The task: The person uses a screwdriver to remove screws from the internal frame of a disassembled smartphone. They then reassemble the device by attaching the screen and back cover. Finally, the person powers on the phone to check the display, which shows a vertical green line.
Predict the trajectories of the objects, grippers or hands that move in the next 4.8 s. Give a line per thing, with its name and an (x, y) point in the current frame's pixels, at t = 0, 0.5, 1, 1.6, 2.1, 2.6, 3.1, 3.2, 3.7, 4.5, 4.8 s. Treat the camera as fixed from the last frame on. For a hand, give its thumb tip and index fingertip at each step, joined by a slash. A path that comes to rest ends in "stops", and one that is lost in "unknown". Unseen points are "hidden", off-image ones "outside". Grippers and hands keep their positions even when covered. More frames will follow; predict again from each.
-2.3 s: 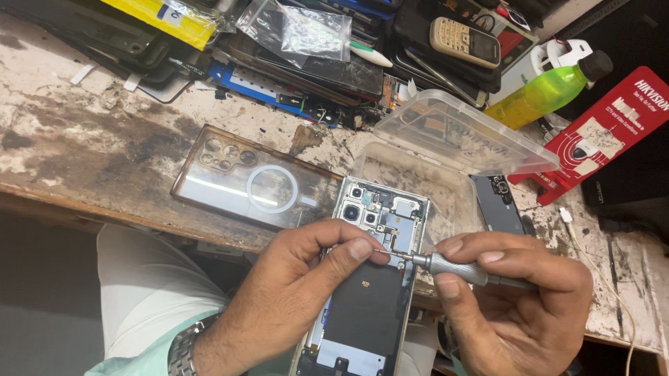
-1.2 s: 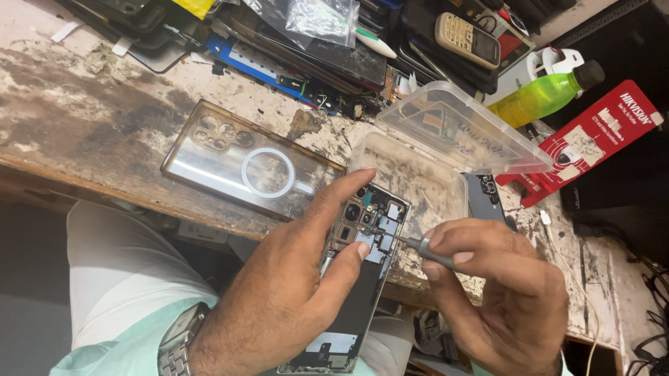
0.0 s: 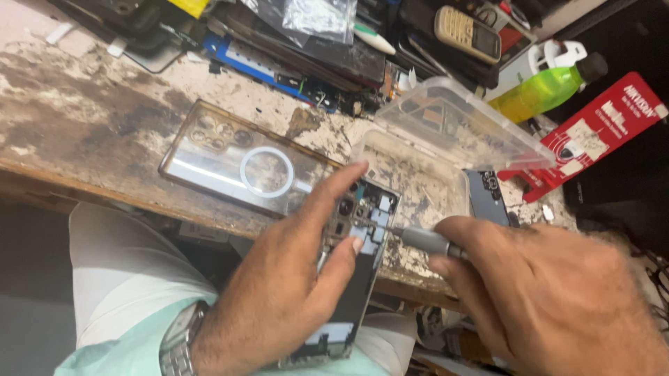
opened smartphone with exposed internals: (345, 274) (345, 267) (333, 257) (332, 254) (359, 265) (350, 253) (342, 282) (348, 282) (368, 290) (338, 184) (338, 164)
silver precision screwdriver: (429, 241) (417, 229) (390, 218) (393, 205) (463, 210) (416, 225) (417, 228) (427, 230) (481, 214) (496, 157) (421, 130)
left hand: (358, 241)/(358, 156) (355, 238)/(358, 149) (345, 231)/(343, 135) (332, 232)/(323, 142) (360, 246)/(351, 141) (346, 271)/(341, 167) (334, 258)/(333, 166) (338, 258)/(342, 167) (364, 265)/(361, 185) (330, 143)/(299, 65) (330, 122)/(300, 50)
right hand: (442, 268)/(450, 232) (435, 270)/(422, 217) (413, 255)/(407, 214) (409, 231)/(415, 207) (414, 206)/(436, 154) (373, 225)/(391, 176) (384, 233)/(394, 182) (396, 239)/(402, 184) (462, 220)/(467, 177) (479, 160)/(464, 146) (423, 137)/(408, 121)

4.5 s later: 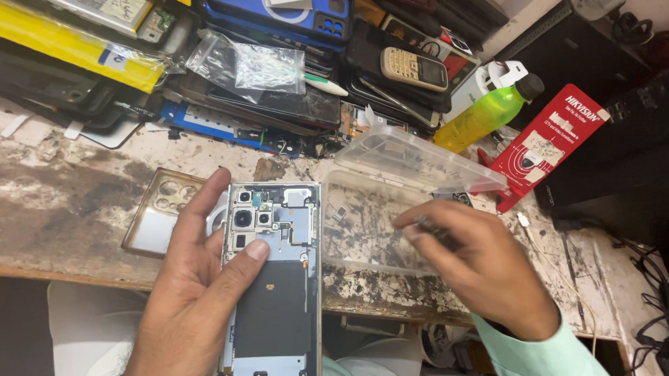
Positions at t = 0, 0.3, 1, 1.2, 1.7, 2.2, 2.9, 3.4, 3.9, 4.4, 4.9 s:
opened smartphone with exposed internals: (274, 287) (271, 267) (267, 240) (266, 246) (256, 284) (249, 353) (255, 359) (261, 351) outside (242, 371) (236, 374)
silver precision screwdriver: (431, 226) (364, 199) (379, 174) (364, 174) (380, 254) (359, 325) (360, 336) (365, 331) (367, 328) (334, 356) (286, 363)
left hand: (259, 251)/(226, 174) (258, 230)/(226, 159) (264, 214)/(223, 140) (268, 224)/(237, 150) (268, 255)/(281, 237) (262, 313)/(275, 303) (270, 323)/(276, 314) (275, 319)/(287, 309) (264, 340)/(258, 264) (242, 345)/(213, 239) (237, 347)/(211, 240)
right hand: (416, 231)/(402, 215) (366, 207)/(351, 191) (373, 175)/(374, 162) (356, 179)/(358, 165) (399, 256)/(419, 241) (379, 333)/(404, 313) (384, 340)/(411, 329) (387, 336)/(412, 324) (369, 330)/(402, 312) (342, 364)/(368, 346) outside/(301, 371)

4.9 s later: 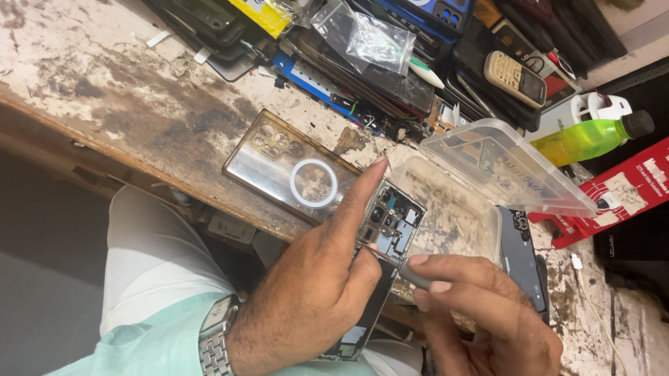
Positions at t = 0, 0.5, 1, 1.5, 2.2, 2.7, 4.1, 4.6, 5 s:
opened smartphone with exposed internals: (370, 274) (379, 287) (386, 287) (386, 283) (388, 274) (392, 268) (407, 242) (408, 243) (399, 260)
silver precision screwdriver: (420, 277) (436, 289) (439, 274) (433, 270) (493, 259) (573, 245) (459, 236) (448, 236) (456, 244)
left hand: (372, 253)/(373, 152) (381, 266)/(378, 165) (388, 264)/(385, 163) (387, 259)/(384, 161) (387, 255)/(391, 150) (393, 248)/(385, 154) (393, 263)/(406, 168) (392, 263)/(404, 172) (393, 259)/(397, 162)
right hand: (417, 296)/(448, 281) (435, 325)/(449, 284) (455, 305)/(471, 271) (446, 304)/(457, 270) (427, 289)/(432, 253) (541, 210)/(604, 164) (420, 240)/(431, 183) (413, 240)/(427, 187) (416, 247)/(433, 193)

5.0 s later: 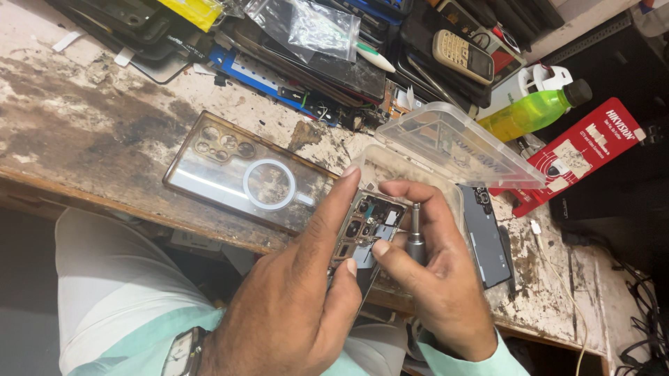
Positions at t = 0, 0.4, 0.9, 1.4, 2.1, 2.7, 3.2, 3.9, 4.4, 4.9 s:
opened smartphone with exposed internals: (358, 269) (350, 283) (350, 283) (371, 274) (368, 163) (393, 127) (404, 144) (411, 203) (414, 212) (417, 211)
silver precision screwdriver: (416, 242) (415, 251) (523, 254) (557, 247) (555, 159) (483, 146) (499, 148) (476, 194) (476, 205) (483, 173)
left hand: (350, 271)/(341, 169) (342, 273)/(333, 178) (347, 259)/(323, 166) (366, 236)/(355, 159) (356, 137)/(346, 81) (384, 111)/(378, 72) (409, 137)/(410, 112) (421, 186)/(420, 183) (423, 194)/(422, 193) (416, 204)/(409, 137)
right hand: (377, 250)/(389, 191) (373, 252)/(389, 198) (536, 225)/(506, 217) (599, 210)/(562, 211) (553, 162)/(558, 140) (478, 153)/(500, 137) (493, 143)/(518, 139) (477, 196)/(507, 192) (473, 207)/(506, 202) (479, 182)/(512, 171)

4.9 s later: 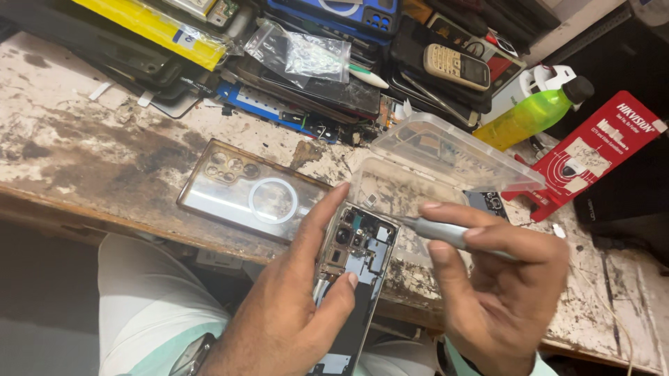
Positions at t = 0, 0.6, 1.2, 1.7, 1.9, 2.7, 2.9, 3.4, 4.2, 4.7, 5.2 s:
opened smartphone with exposed internals: (349, 292) (344, 292) (339, 301) (344, 314) (343, 314) (343, 310) (341, 308) (344, 314) (295, 283) (316, 277) (335, 308)
silver precision screwdriver: (444, 232) (416, 230) (412, 232) (398, 240) (412, 238) (411, 229) (402, 229) (391, 240) (407, 176) (449, 235) (431, 269)
left hand: (350, 280)/(336, 183) (345, 278)/(339, 184) (343, 282)/(337, 189) (349, 297)/(344, 202) (348, 301)/(345, 203) (349, 292)/(346, 196) (347, 289)/(344, 194) (349, 303)/(347, 206) (298, 262)/(290, 184) (321, 250)/(334, 233) (344, 268)/(358, 260)
right hand: (441, 245)/(488, 232) (411, 248)/(440, 226) (413, 265)/(416, 223) (404, 248)/(407, 219) (412, 239)/(421, 209) (411, 247)/(415, 213) (400, 250)/(404, 218) (389, 267)/(395, 232) (393, 184)/(396, 172) (451, 241)/(466, 227) (438, 273)/(451, 260)

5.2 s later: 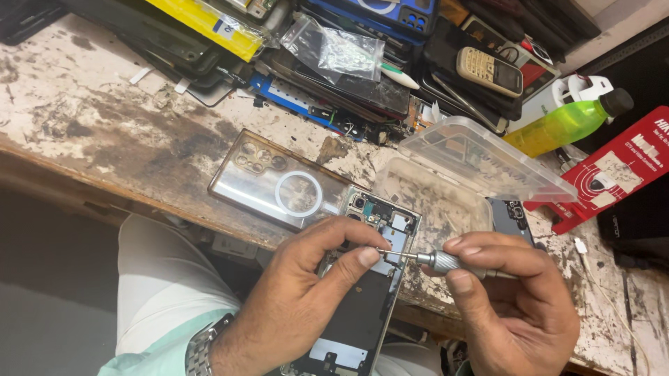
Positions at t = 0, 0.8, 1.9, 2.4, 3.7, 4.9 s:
opened smartphone with exposed internals: (362, 290) (350, 287) (346, 301) (344, 301) (342, 304) (320, 279)
silver precision screwdriver: (452, 263) (426, 274) (468, 263) (447, 255) (453, 261) (442, 185)
left hand: (373, 255)/(384, 249) (360, 258)/(366, 257) (352, 288)/(348, 194) (352, 287)/(355, 201) (347, 290)/(352, 204) (323, 259)/(324, 191)
right hand: (457, 267)/(472, 255) (427, 289)/(444, 276) (468, 280)/(489, 262) (449, 281)/(460, 261) (456, 281)/(471, 245) (436, 192)/(441, 175)

